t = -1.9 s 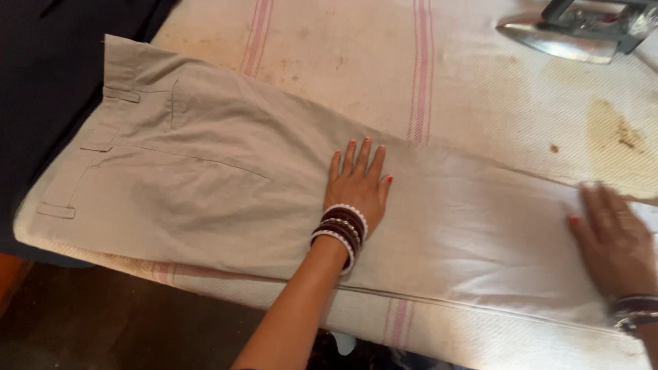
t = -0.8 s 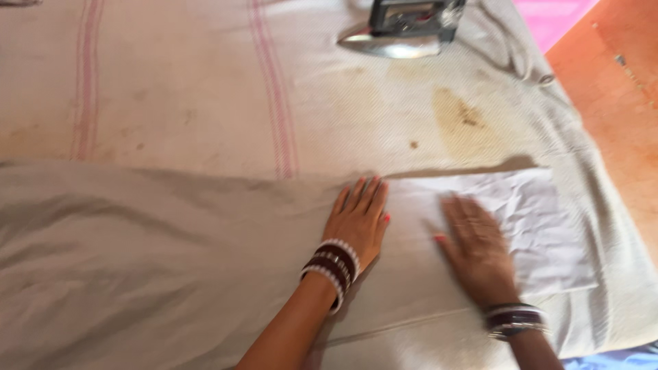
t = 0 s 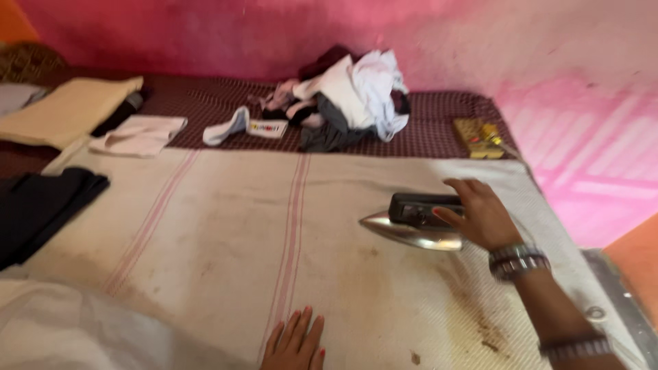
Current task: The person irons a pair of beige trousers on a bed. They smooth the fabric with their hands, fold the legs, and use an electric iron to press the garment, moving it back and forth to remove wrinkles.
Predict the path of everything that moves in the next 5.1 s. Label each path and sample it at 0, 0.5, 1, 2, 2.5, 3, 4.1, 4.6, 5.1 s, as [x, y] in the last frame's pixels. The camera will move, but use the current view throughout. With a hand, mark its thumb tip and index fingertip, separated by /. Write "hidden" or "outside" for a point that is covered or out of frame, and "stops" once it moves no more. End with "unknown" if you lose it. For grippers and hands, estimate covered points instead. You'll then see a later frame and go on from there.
metal electric iron with black handle: [419, 222] [455, 265] outside outside outside outside outside outside outside
left hand: [322, 345]/[318, 315] [315, 320]/[316, 290] outside/[205, 361] outside/[144, 362] outside/[156, 366] outside/[263, 367] outside/[270, 367] outside outside
right hand: [437, 211]/[446, 179] [448, 253]/[460, 237] outside outside/[207, 350] outside outside outside outside outside

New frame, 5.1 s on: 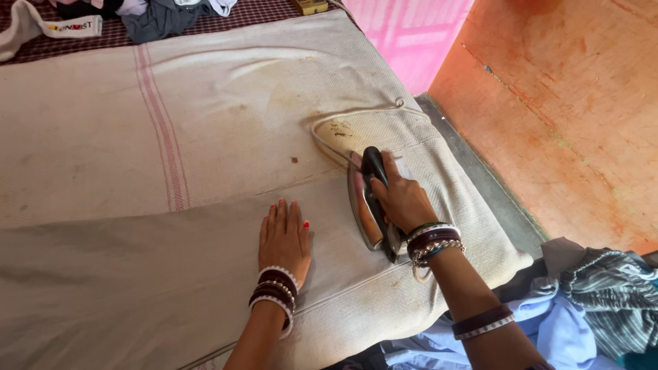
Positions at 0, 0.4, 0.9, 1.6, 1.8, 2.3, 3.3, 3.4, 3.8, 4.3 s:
metal electric iron with black handle: [373, 202] [400, 195] [424, 221] [408, 226] [336, 202] [294, 246] [77, 260] [92, 267] [160, 288] outside
left hand: [308, 224]/[293, 201] [306, 223]/[293, 203] [310, 227]/[296, 205] [197, 265]/[178, 246] [186, 270]/[166, 250] [129, 310]/[101, 293] [102, 327]/[72, 311] [92, 328]/[60, 310] [29, 306]/[4, 282] outside
right hand: [373, 179]/[389, 148] [400, 171]/[413, 142] [425, 202]/[434, 167] [409, 232]/[383, 180] [336, 203]/[319, 160] [292, 246]/[258, 206] [73, 258]/[31, 219] [94, 264]/[68, 234] [177, 282]/[163, 257] outside

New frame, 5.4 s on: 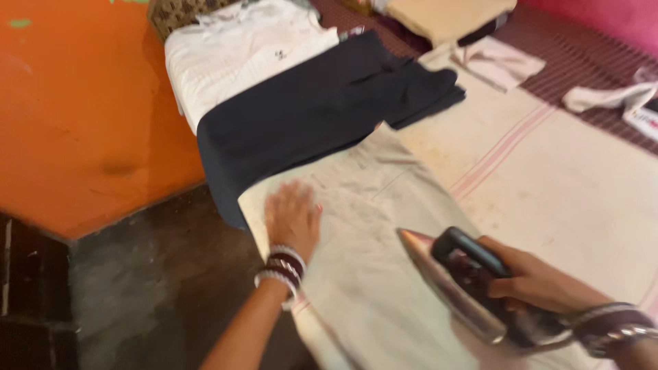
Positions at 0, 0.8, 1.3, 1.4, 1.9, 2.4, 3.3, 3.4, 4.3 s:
metal electric iron with black handle: [468, 284] [427, 272] [404, 336] [370, 308] [384, 353] [301, 282] [312, 283] [305, 277] [301, 248]
left hand: [318, 207]/[308, 187] [287, 202]/[277, 189] [285, 194]/[281, 189] [285, 194]/[281, 189] [276, 197]/[269, 199] [275, 199]/[270, 205] [275, 206]/[273, 211] [274, 205]/[272, 212] [269, 204]/[267, 198]
right hand: [475, 287]/[460, 258] [445, 275]/[430, 248] [419, 345]/[421, 317] [384, 317]/[387, 282] [397, 369]/[397, 327] [321, 305]/[319, 257] [308, 287]/[330, 267] [302, 282]/[322, 257] [310, 250]/[325, 233]

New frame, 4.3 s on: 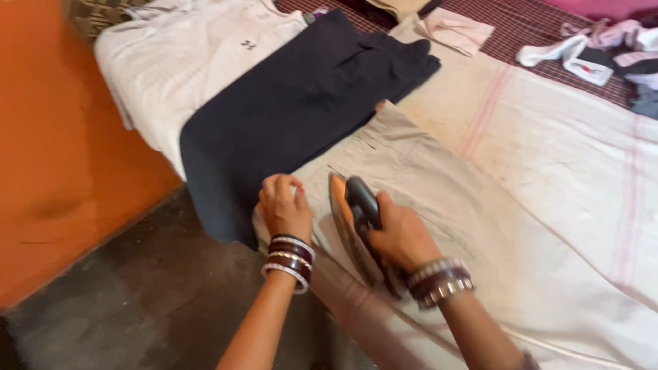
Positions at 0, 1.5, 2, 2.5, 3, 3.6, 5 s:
metal electric iron with black handle: [360, 228] [486, 230] outside [587, 341] outside outside outside
left hand: [301, 195]/[298, 190] [355, 202]/[353, 183] [359, 206]/[353, 199] [510, 277]/[505, 250] [515, 283]/[503, 257] [522, 281]/[506, 258] [516, 280]/[508, 257]
right hand: [371, 228]/[378, 208] [498, 225]/[502, 217] outside [608, 344]/[602, 322] outside outside outside

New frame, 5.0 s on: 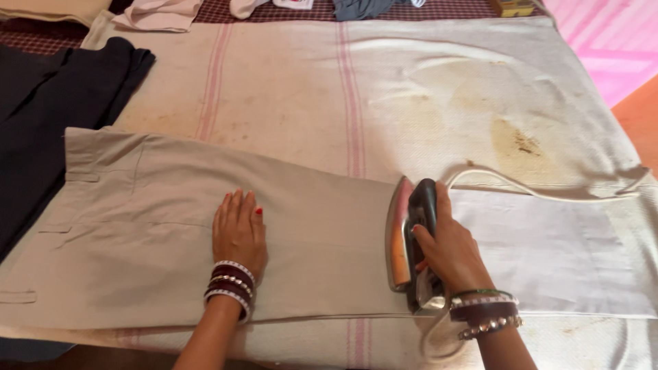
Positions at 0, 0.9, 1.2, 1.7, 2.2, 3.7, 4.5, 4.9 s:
metal electric iron with black handle: [414, 242] [568, 236] [566, 273] [501, 229] [346, 228] [158, 161] [183, 169] [136, 183]
left hand: [258, 211]/[250, 194] [413, 216]/[406, 192] [416, 215]/[405, 190] [368, 194]/[357, 179] [265, 228]/[253, 217] [67, 187]/[62, 171] [51, 190]/[50, 205] [46, 192]/[46, 207]
right hand: [418, 229]/[447, 187] [577, 226]/[613, 180] [570, 265]/[604, 215] [506, 223]/[521, 171] [346, 222]/[330, 168] [170, 144]/[149, 126] [192, 158]/[167, 141] [139, 167]/[123, 164]

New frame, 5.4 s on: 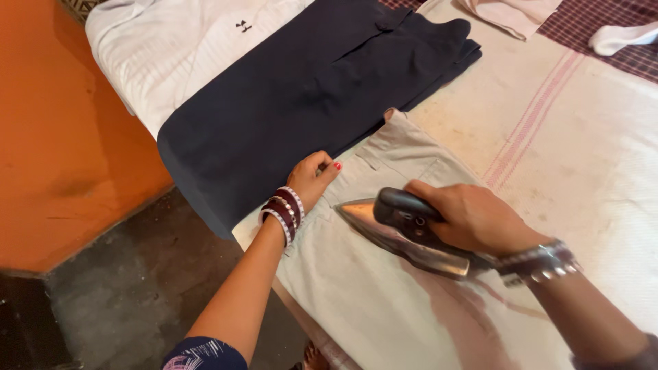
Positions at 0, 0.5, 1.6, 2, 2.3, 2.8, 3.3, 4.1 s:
metal electric iron with black handle: [407, 230] [494, 243] [482, 196] [544, 353] [533, 326] [498, 363] [382, 282] [326, 306]
left hand: [339, 166]/[329, 176] [339, 168]/[330, 178] [335, 165]/[324, 173] [331, 167]/[323, 173] [329, 170]/[320, 175] [306, 202]/[294, 203] [298, 204]/[292, 206] [286, 194]/[291, 197]
right hand: [428, 226]/[410, 199] [522, 235]/[510, 209] [508, 188]/[515, 164] [580, 362]/[588, 324] [568, 333]/[584, 305] outside/[526, 332] [417, 285]/[412, 251] [367, 317]/[358, 287]

